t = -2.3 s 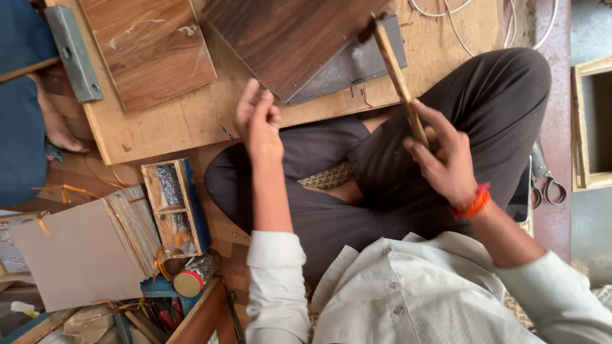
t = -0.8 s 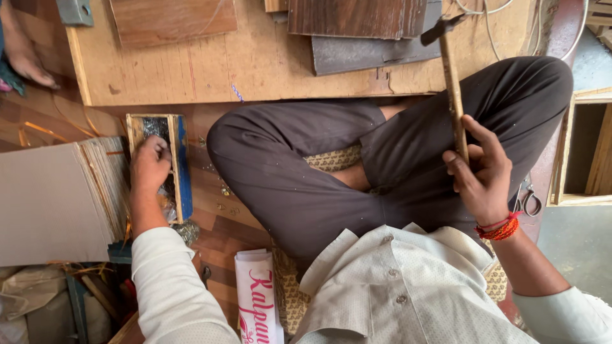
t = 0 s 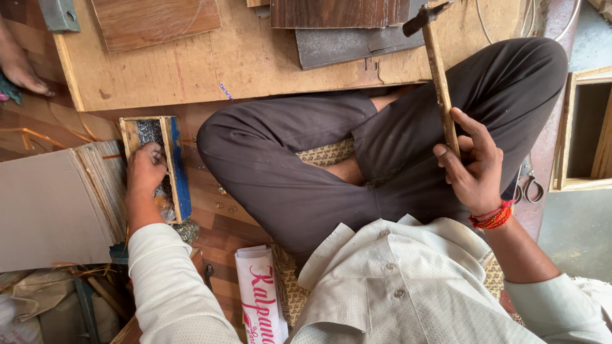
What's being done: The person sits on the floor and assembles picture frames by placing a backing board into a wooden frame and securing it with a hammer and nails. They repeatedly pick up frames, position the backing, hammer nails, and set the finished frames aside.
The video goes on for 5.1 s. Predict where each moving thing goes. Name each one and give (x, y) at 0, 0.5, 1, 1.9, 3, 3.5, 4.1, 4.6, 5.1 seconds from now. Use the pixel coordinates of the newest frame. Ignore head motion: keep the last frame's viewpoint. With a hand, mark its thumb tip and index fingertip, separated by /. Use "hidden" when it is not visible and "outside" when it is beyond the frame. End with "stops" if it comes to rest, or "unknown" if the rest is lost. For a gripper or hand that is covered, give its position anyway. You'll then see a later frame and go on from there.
wooden-handled hammer: (440, 81) (437, 77) (409, 56) (399, 48) (393, 54) (407, 133) (402, 140) stops
frame with dark wood-grain backing: (339, 13) (339, 13) (345, 7) outside outside outside (279, 73) (318, 46) (361, 36)
left hand: (161, 161)/(163, 152) (157, 108)/(149, 109) unknown
right hand: (437, 148)/(455, 110) (432, 140)/(449, 104) (428, 113)/(434, 81) (428, 103)/(434, 74) (426, 118)/(423, 81) (432, 150)/(433, 122) unknown

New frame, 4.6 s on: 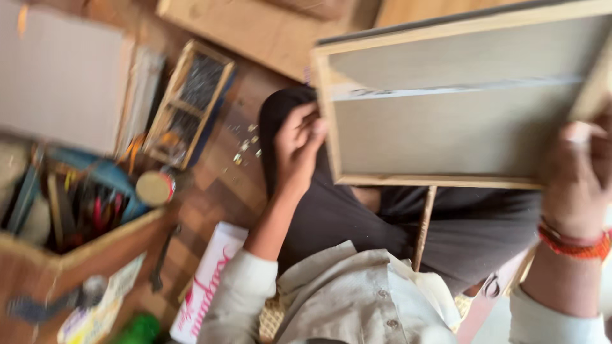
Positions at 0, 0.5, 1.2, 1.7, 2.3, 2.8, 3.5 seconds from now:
frame with dark wood-grain backing: (459, 100) (479, 113) outside hidden hidden hidden hidden
open rectangular wooden frame: hidden hidden hidden outside outside (611, 178) (567, 151)
left hand: (324, 122)/(323, 103) (359, 128)/(351, 109) (361, 125)/(358, 101) (379, 123)/(381, 106) (391, 123)/(390, 109) (442, 109)/(450, 95) (379, 90)/(381, 78)
right hand: (565, 140)/(565, 132) (596, 170)/outside outside unknown

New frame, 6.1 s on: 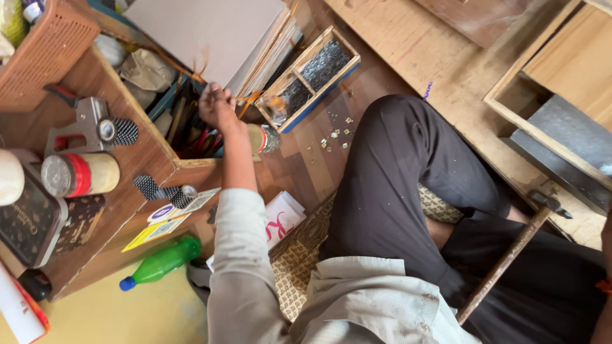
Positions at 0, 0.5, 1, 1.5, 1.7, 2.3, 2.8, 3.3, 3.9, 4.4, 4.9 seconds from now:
open rectangular wooden frame: (564, 105) (564, 105) (564, 105) (523, 151) (524, 152) (527, 157) hidden hidden hidden hidden hidden
pale grey backing board: (206, 33) (560, 93) outside outside outside outside outside outside outside outside outside
left hand: (216, 79)/(214, 79) (456, 169)/(445, 141) (491, 135)/(494, 115) (481, 124)/(498, 101) (477, 121)/(485, 102) (481, 122)/(488, 105) (492, 115)/(501, 103) (498, 97)/(501, 88) (506, 93)/(513, 83) (512, 85)/(508, 74) (509, 80)/(502, 67)

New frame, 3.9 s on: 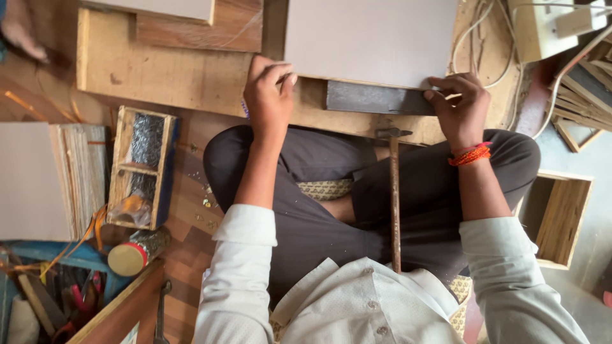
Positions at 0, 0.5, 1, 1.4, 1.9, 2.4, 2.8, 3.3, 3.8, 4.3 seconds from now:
wooden-handled hammer: (396, 199) (396, 199) (396, 199) (396, 199) (396, 199) (396, 199) (396, 199) (396, 199) (461, 151) (449, 133)
pale grey backing board: (371, 40) (368, 40) (375, 39) (375, 27) (367, 54) (356, 63) (352, 61) (362, 45) (351, 53) (350, 51)
left hand: (292, 75)/(288, 66) (291, 66)/(279, 62) (289, 61)/(273, 57) (245, 92)/(237, 78) (145, 161)/(143, 158) (139, 157)/(135, 157) (286, 94)/(287, 84) (423, 82)/(422, 74) stops
right hand: (428, 94)/(432, 79) (427, 85)/(429, 70) (431, 85)/(429, 73) (434, 80)/(431, 72) (432, 90)/(425, 80) (431, 94)/(428, 82) (432, 95)/(429, 83) (411, 181)/(430, 141) (466, 203)/(486, 177) (466, 188)/(481, 163)

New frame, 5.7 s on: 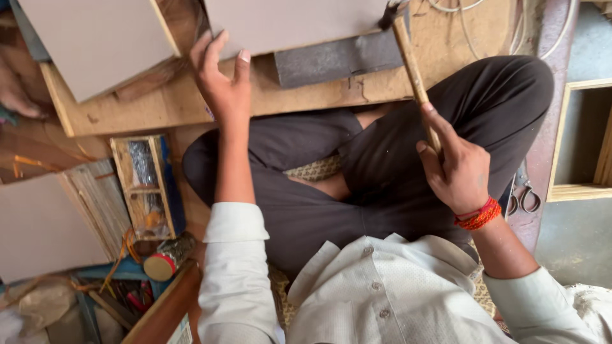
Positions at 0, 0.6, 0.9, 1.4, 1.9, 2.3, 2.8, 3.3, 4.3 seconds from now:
wooden-handled hammer: (414, 76) (368, 75) (366, 73) (365, 73) (365, 75) (365, 78) (341, 81) (329, 82) (338, 80)
pale grey backing board: (296, 21) (351, 19) (347, 21) (347, 21) (347, 21) (347, 21) (342, 31) (339, 31) (318, 42)
left hand: (251, 52)/(232, 31) (269, 54)/(267, 47) (248, 74)/(235, 53) (146, 168)/(145, 162) (125, 147)/(120, 149) (238, 55)/(239, 52) (282, 45)/(273, 39) (266, 48)/(265, 41) (264, 49)/(246, 24)
right hand: (422, 145)/(429, 105) (380, 142)/(378, 104) (373, 141)/(371, 105) (370, 142)/(366, 104) (371, 143)/(367, 105) (372, 143)/(368, 105) (363, 144)/(359, 111) (362, 144)/(355, 117) (368, 141)/(352, 111)

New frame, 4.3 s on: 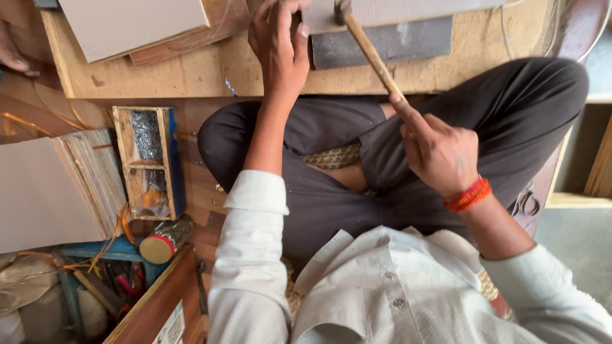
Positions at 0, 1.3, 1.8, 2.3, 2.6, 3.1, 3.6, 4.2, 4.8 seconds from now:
wooden-handled hammer: (376, 65) hidden hidden hidden (562, 31) (453, 56) (481, 39) (480, 39) (450, 57)
pale grey backing board: (397, 12) outside outside outside outside outside outside outside outside
left hand: (306, 24)/outside (156, 148)/(155, 139) (134, 111)/(131, 102) (353, 13)/(357, 12) (399, 7)/(402, 3) (398, 10)/(401, 2) (400, 9)/(398, 5) (382, 1)/outside outside
right hand: (408, 128)/(400, 96) (513, 117)/(530, 95) unknown

